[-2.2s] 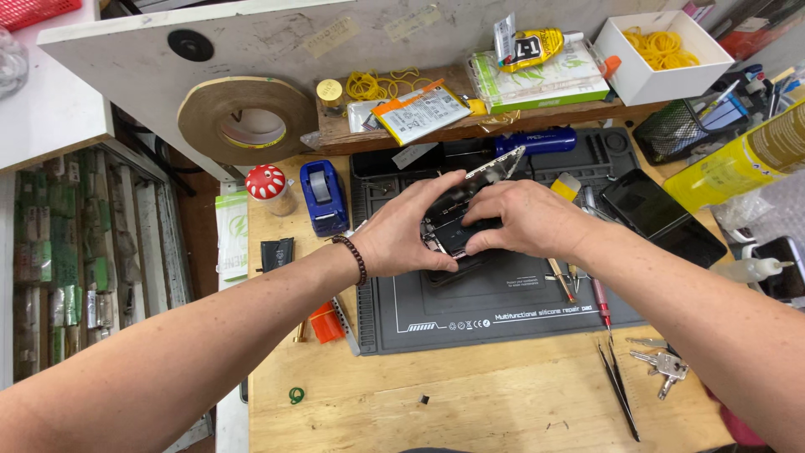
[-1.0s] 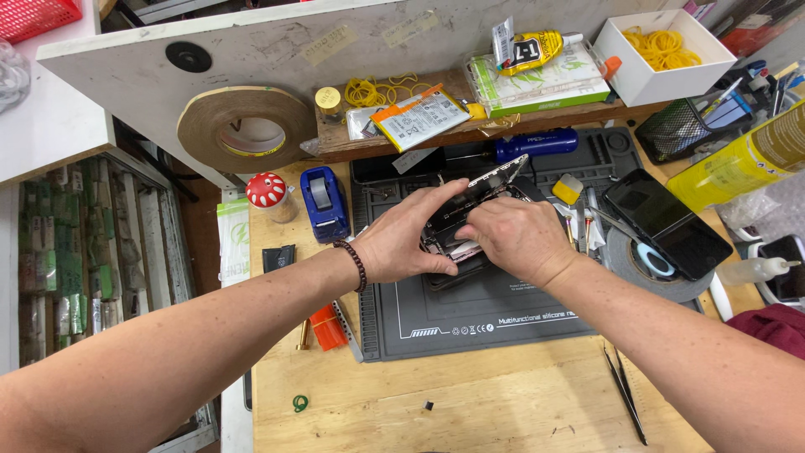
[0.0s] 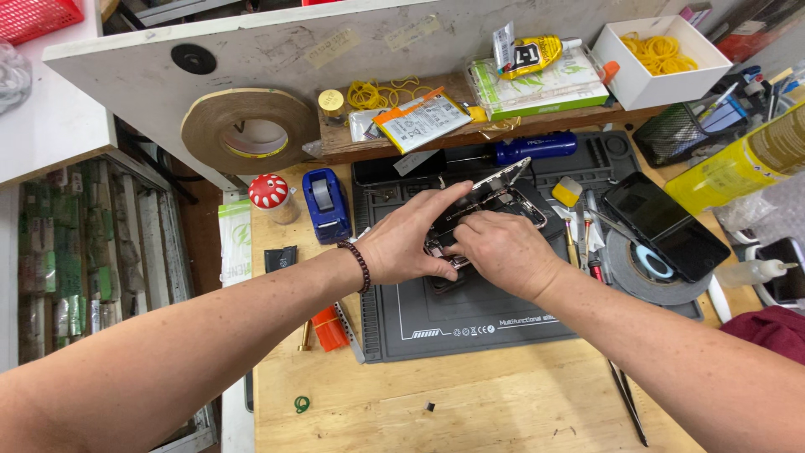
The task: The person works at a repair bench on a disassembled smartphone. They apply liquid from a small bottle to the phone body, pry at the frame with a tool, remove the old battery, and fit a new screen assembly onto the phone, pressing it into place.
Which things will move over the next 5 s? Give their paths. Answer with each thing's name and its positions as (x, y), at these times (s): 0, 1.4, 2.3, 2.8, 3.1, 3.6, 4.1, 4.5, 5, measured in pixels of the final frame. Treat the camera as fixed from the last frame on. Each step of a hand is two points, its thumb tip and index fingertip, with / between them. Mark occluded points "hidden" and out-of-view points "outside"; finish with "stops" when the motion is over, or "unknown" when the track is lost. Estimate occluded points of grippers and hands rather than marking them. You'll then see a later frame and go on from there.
right hand: (453, 252)/(469, 245) (444, 238)/(465, 236) (449, 230)/(453, 233) (450, 228)/(454, 230) (450, 227)/(452, 229) (448, 226)/(453, 227) (451, 222)/(456, 223) (453, 219)/(455, 220) (457, 215)/(455, 217)

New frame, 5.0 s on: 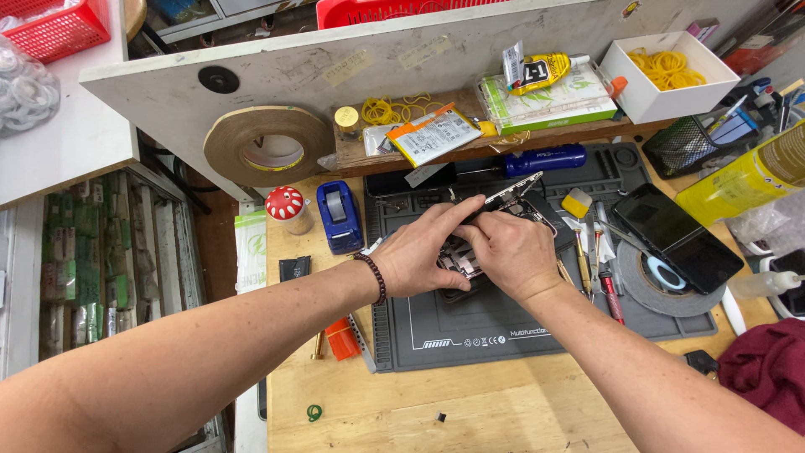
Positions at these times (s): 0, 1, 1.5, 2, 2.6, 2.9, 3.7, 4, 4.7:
left hand: (466, 292)/(482, 194) (462, 289)/(474, 188) (467, 291)/(476, 193) (449, 230)/(469, 185) (470, 296)/(469, 185) (467, 293)/(464, 181) (470, 292)/(464, 178) (467, 283)/(468, 183) (440, 223)/(461, 182)
right hand: (467, 226)/(466, 228) (475, 250)/(487, 230) (474, 255)/(479, 216) (475, 255)/(483, 242) (475, 253)/(493, 244) (473, 245)/(493, 242) (473, 245)/(493, 242) (473, 256)/(474, 239) (477, 251)/(482, 245)

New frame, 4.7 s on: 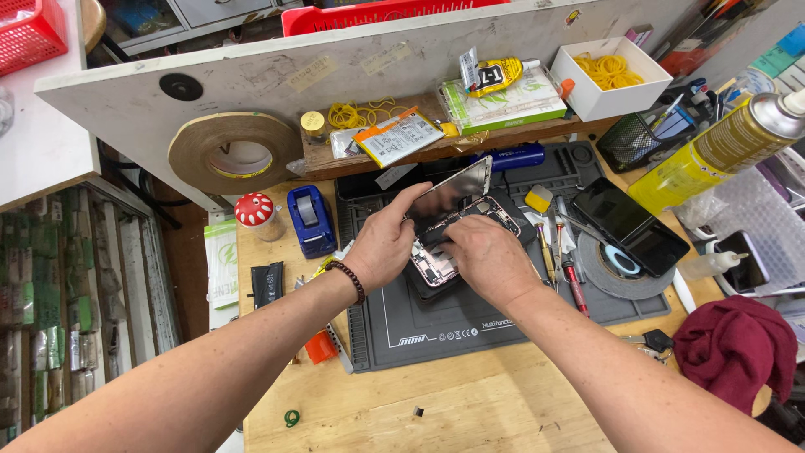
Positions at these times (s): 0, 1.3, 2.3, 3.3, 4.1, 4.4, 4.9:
black phone battery: (440, 235) (443, 239) (446, 230) (450, 228) (450, 225) (452, 221) (456, 215)
left hand: (409, 223)/(427, 183) (444, 296)/(435, 184) stops
right hand: (446, 248)/(450, 243) (441, 249)/(452, 243) (442, 232)/(454, 234) (450, 237)/(459, 223) (464, 231)/(479, 232) (466, 227)/(474, 224) (469, 222)/(487, 227)

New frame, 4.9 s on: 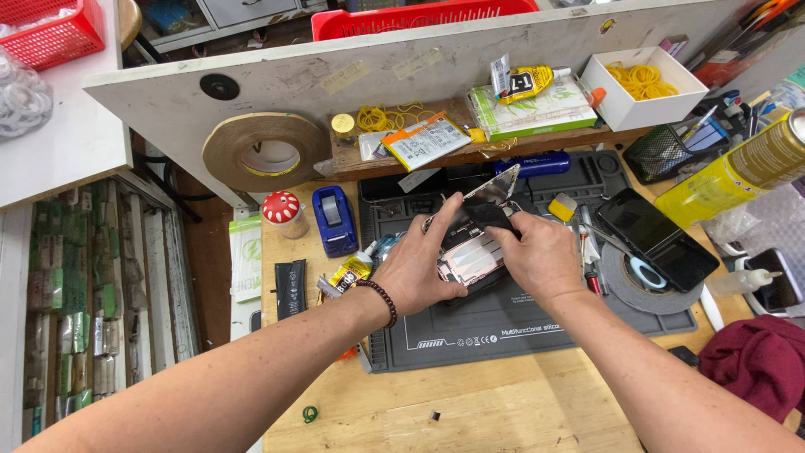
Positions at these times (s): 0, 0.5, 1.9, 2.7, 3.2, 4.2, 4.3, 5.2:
opened smartphone with hinged screen: (475, 244) (476, 246) (482, 243) (486, 247) (492, 250) (492, 252) (492, 253) (484, 249)
black phone battery: (478, 221) (481, 219) (562, 214) (567, 223) (565, 225) (547, 222) (547, 222) (536, 219)
left hand: (461, 298)/(458, 192) (460, 298)/(457, 192) (462, 299)/(460, 196) (461, 300)/(465, 205) (454, 245)/(482, 211) (464, 300)/(480, 211) (463, 299)/(479, 212) (456, 304)/(468, 212)
right hand: (491, 229)/(509, 235) (496, 223)/(520, 237) (576, 202)/(561, 200) (579, 213)/(558, 208) (567, 217)/(560, 213) (556, 264)/(555, 268) (560, 298)/(560, 300) (524, 236)/(526, 195)

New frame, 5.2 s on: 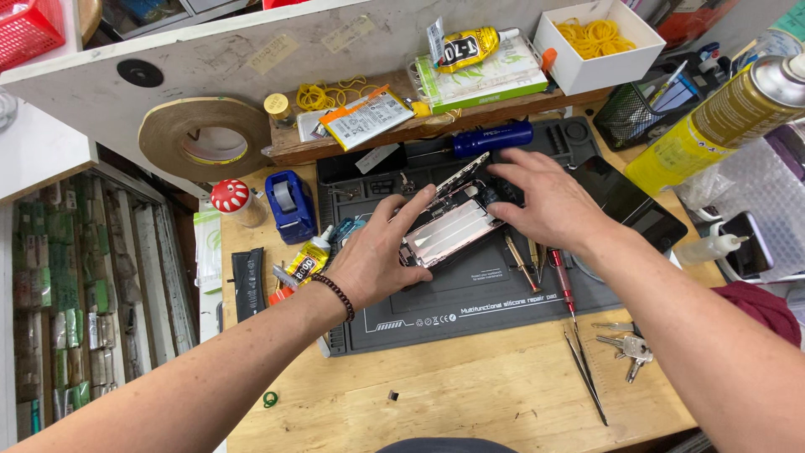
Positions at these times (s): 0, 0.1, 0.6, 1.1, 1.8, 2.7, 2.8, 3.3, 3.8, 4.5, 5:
black phone battery: (506, 190) (502, 191) (508, 197) (510, 205) (478, 253) (536, 212) (533, 212) (512, 219) (506, 252) (598, 175) (694, 172)
left hand: (425, 281)/(430, 186) (425, 281)/(431, 186) (436, 281)/(439, 186) (439, 273)/(443, 183) stops
right hand: (494, 209)/(495, 166) (490, 220)/(486, 174) (497, 227)/(514, 183) (502, 229)/(511, 191) (475, 260)/(499, 263) (549, 175)/(513, 182) (545, 173)/(510, 184) (513, 191)/(507, 200) (519, 215)/(497, 223) (623, 131)/(602, 145) (730, 123)/(704, 132)

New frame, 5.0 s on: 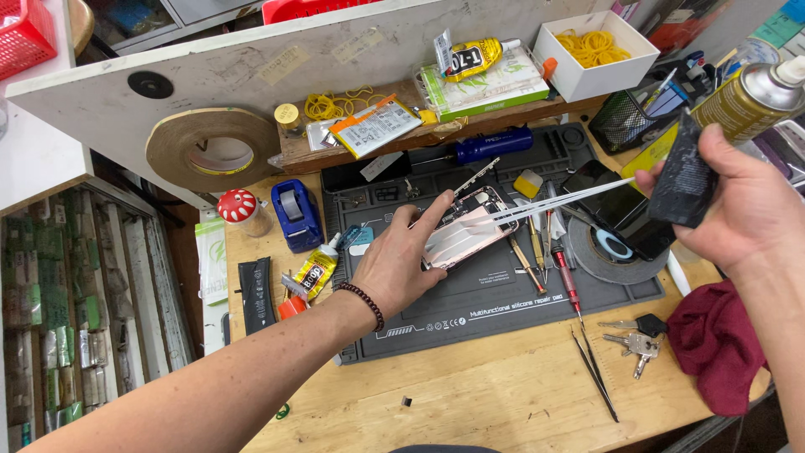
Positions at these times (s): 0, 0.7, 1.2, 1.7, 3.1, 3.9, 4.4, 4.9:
black phone battery: (683, 174) (567, 279) (530, 294) (540, 262) (635, 224) (566, 251) (522, 268) (546, 255)
right hand: (714, 128)/(690, 137) (520, 235)/(508, 247) (478, 244)/(484, 261) (558, 198)/(545, 201) (724, 164)/(718, 175) (466, 219)/(471, 221) (524, 189)/(520, 202) (573, 177)/(580, 190)

